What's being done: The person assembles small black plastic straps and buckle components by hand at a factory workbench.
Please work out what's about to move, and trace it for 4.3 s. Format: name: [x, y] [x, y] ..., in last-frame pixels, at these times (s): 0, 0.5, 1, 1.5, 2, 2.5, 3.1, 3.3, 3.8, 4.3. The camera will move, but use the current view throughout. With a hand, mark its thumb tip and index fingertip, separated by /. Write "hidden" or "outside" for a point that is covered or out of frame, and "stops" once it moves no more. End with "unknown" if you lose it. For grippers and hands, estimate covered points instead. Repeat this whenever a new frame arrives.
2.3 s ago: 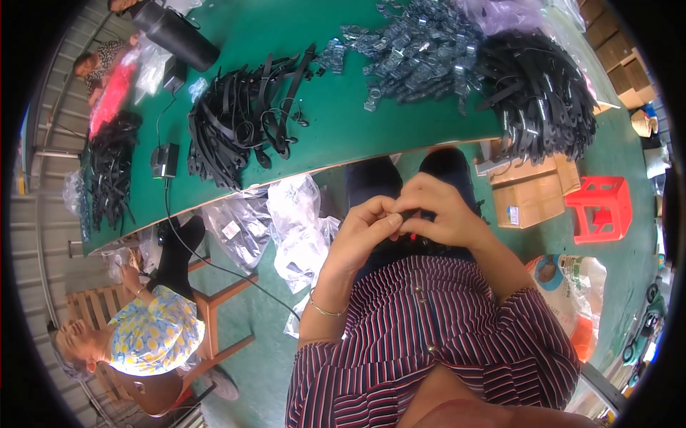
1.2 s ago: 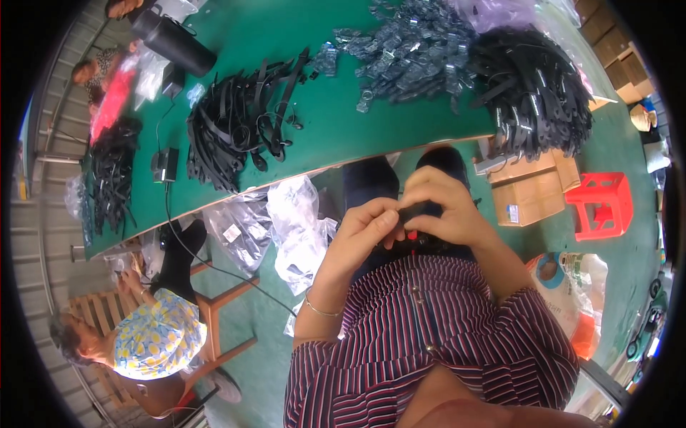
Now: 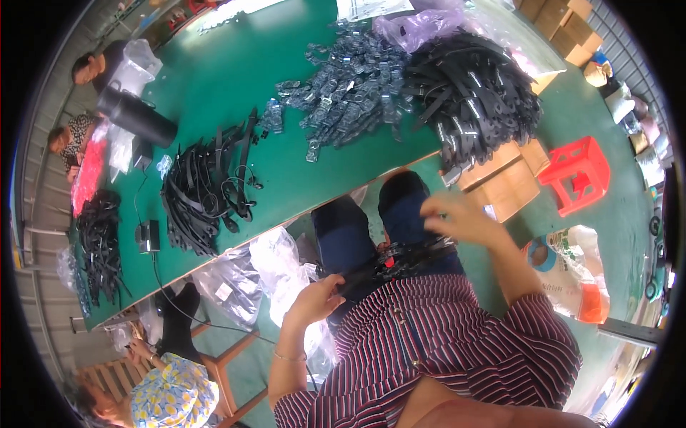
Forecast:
black strap assembly with buckle: [370, 272] [350, 283] hidden hidden hidden hidden hidden hidden hidden hidden
black plastic strap: [245, 144] [245, 144] [249, 132] [251, 129] [316, 155] [385, 185] [369, 237] [368, 239] [358, 236] [362, 241]
black plastic strap: hidden hidden [450, 60] [346, 173] [392, 141] [407, 164] [381, 207] [382, 208] [380, 229] [391, 237]
translucent grey buckle: [312, 152] [312, 152] [312, 152] [312, 152] [311, 152] [323, 171] [351, 239] [358, 241] [346, 241] [352, 240]
left hand: [342, 301]/[341, 284] [314, 259]/[308, 245] [247, 147]/[240, 143] [253, 155]/[251, 147] [311, 165]/[303, 158] [322, 179]/[318, 174] [337, 235]/[354, 236] [340, 235]/[357, 237] [357, 237]/[353, 236] [351, 241]/[350, 239]
right hand: [433, 221]/[433, 210] [459, 69]/[456, 62] [462, 51]/[439, 33] [340, 153]/[322, 161] [389, 144]/[362, 147] [391, 185]/[381, 181] [373, 229]/[368, 233] [373, 230]/[369, 236] [368, 237]/[368, 224] [377, 248]/[380, 248]

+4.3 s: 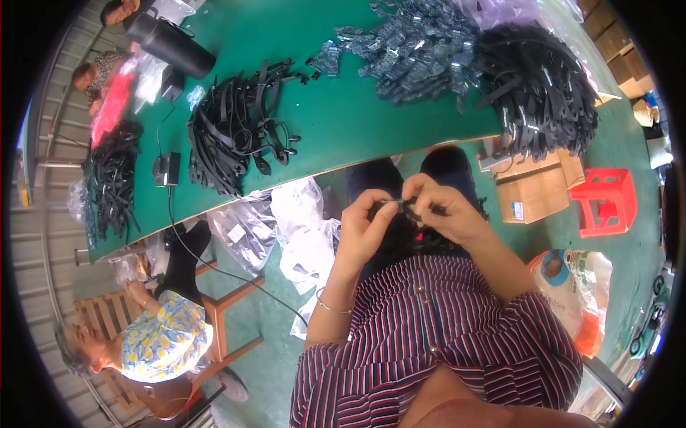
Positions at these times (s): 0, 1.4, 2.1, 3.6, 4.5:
black plastic strap: [405, 208] [424, 212] hidden [430, 224] [429, 217]
black plastic strap: [436, 210] [437, 198] [434, 187] [435, 216] [439, 194]
left hand: [392, 204]/[390, 202] [406, 216]/[406, 218] [419, 222]/[409, 210] [416, 249]/[415, 255] [407, 220]/[412, 232]
right hand: [419, 218]/[423, 219] [414, 226]/[414, 211] [425, 201]/[433, 212] [427, 235]/[439, 242] [412, 238]/[410, 214]

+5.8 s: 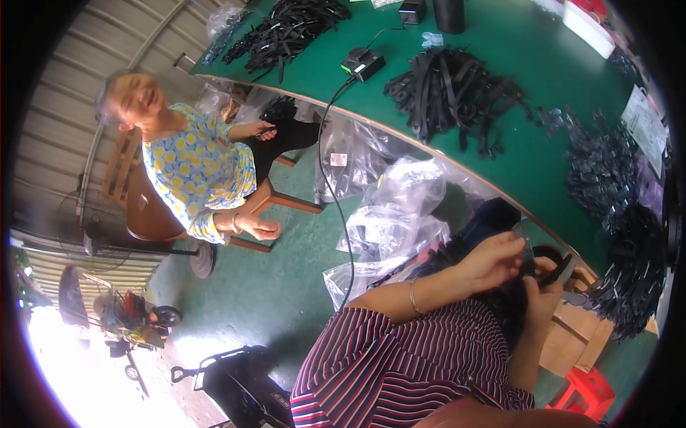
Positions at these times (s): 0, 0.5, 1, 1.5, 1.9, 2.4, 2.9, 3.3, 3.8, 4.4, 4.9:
black plastic strap: [530, 267] [534, 263] [530, 264] [527, 266] [508, 256] [518, 263] [528, 275] [511, 257] [505, 264] [512, 256] hidden
black plastic strap: [555, 273] [544, 261] [535, 276] [533, 271] [532, 267] [530, 262] [534, 279] [523, 261] [525, 265] [524, 258] hidden
translucent grey buckle: [524, 244] [533, 247] [531, 257] [530, 256] [517, 250] [523, 258] [528, 273] [514, 254] [516, 262] [516, 252] hidden
left hand: [519, 240]/[522, 242] [525, 244]/[526, 255] [526, 248]/[520, 264] [522, 242]/[519, 263] [509, 238]/[508, 261] [516, 257]/[517, 260] [515, 275]/[515, 271] [510, 252]/[515, 247] [513, 257]/[505, 260] [514, 259]/[514, 246] [517, 286]/[511, 282]
right hand: [529, 276]/[538, 260] [550, 268]/[539, 259] [530, 272]/[535, 264] [530, 273]/[535, 263] [521, 265]/[527, 257] [524, 268]/[532, 254] [549, 271]/[538, 277] [508, 270]/[519, 252] [513, 272]/[520, 256] [517, 265]/[527, 255] [520, 275]/[520, 289]

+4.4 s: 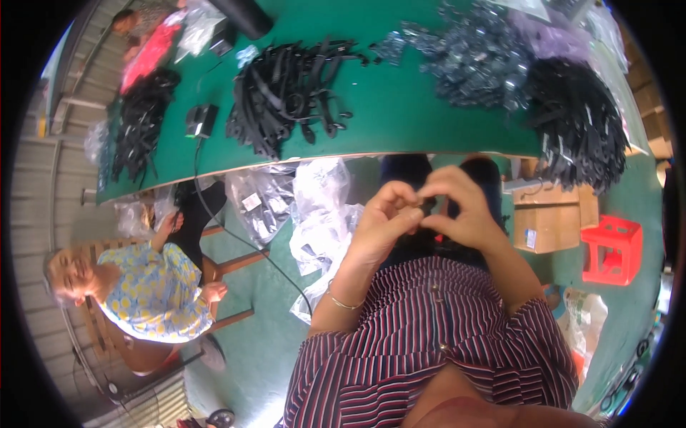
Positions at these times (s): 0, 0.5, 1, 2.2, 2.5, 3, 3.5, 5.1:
black plastic strap: [421, 205] hidden hidden [406, 241] [396, 234] [399, 234] hidden hidden
black plastic strap: [430, 203] hidden hidden [466, 244] [465, 232] [464, 230] hidden hidden
translucent grey buckle: [418, 203] hidden hidden [438, 231] [434, 228] [436, 229] hidden hidden
black plastic strap: hidden hidden hidden hidden hidden hidden [279, 21] [470, 150]
left hand: [419, 211]/[413, 198] [441, 233]/[434, 231] [431, 231]/[431, 236] [393, 250]/[399, 233] [370, 192]/[369, 178] [320, 67]/[317, 66] [281, 29]/[280, 28] [447, 166]/[455, 164]
right hand: [427, 214]/[431, 198] [440, 218]/[450, 230] [438, 232]/[448, 231] [476, 252]/[476, 236] [475, 243]/[475, 227] [476, 238]/[476, 223] [502, 218]/[504, 199] unknown

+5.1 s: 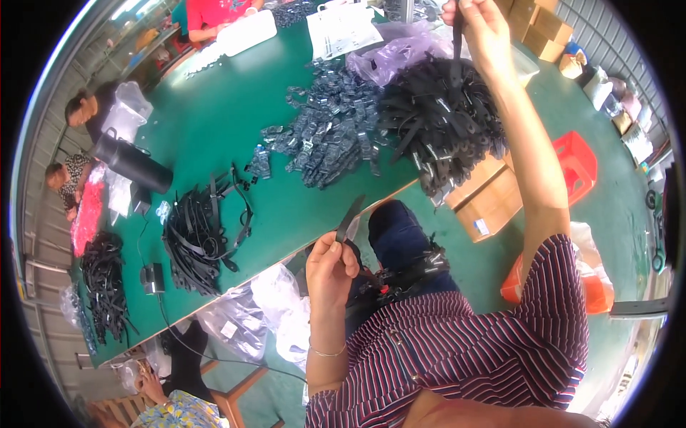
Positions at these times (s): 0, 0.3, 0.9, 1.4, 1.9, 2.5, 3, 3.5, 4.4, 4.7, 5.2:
black plastic strap: [347, 219] [351, 220] [380, 211] [404, 201] [369, 244] [358, 268] [347, 269] [350, 276] [353, 284] [352, 287] [348, 297]
black plastic strap: [458, 37] [444, 100] [414, 196] [424, 196] [396, 225] [382, 239] [374, 258] [364, 256] [372, 251] [373, 254] [369, 258]
translucent grey buckle: [375, 168] [375, 168] [375, 168] [370, 183] [360, 256] [338, 268] [342, 266] [338, 278] [341, 286] stops
left hand: [334, 243]/[341, 237] [340, 239]/[345, 230] [372, 221]/[370, 214] [371, 188]/[362, 190] [350, 250]/[363, 249] [330, 263]/[346, 264] [346, 269]/[345, 269] [339, 276]/[343, 270] [344, 285]/[342, 288] [344, 288]/[342, 288] [342, 293]/[340, 295]
right hand: [465, 2]/outside [457, 40]/[441, 47] [402, 198]/[393, 208] [410, 202]/[398, 204] [378, 245]/[363, 241] [369, 262]/[360, 262] [364, 265]/[361, 260] [354, 280]/[350, 270] [359, 292]/[351, 280] stops

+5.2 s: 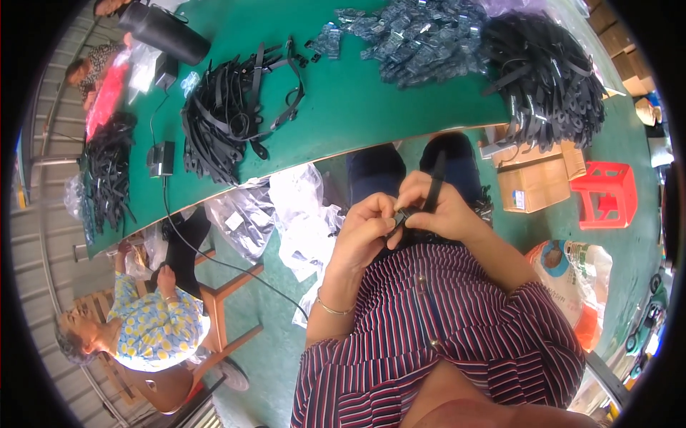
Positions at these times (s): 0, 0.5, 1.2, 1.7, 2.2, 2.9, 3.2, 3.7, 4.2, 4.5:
black plastic strap: [396, 225] [387, 232] [392, 234] [397, 227] [397, 216] [407, 209] [406, 207] [406, 214] [408, 215] [408, 221]
black plastic strap: [435, 187] [439, 185] [440, 195] [446, 191] [446, 176] [437, 180] [445, 179] [435, 188] [439, 191] [434, 210]
translucent grey buckle: [400, 217] [399, 214] [402, 212] [403, 220] [403, 210] [408, 206] [407, 204] [409, 210] [412, 209] [413, 214]
left hand: [391, 218]/[387, 219] [393, 214]/[388, 215] [396, 212]/[394, 210] [396, 216]/[406, 210] [399, 206]/[408, 202] [403, 214]/[405, 203] [401, 210]/[401, 202] [404, 215]/[400, 213] stops
right hand: [408, 223]/[403, 208] [408, 223]/[402, 206] [410, 220]/[405, 203] [413, 216]/[411, 208] [415, 199]/[412, 195] [419, 205]/[420, 203] [417, 215]/[411, 197] [417, 219]/[410, 203] [419, 219]/[421, 200] [420, 218]/[417, 203]

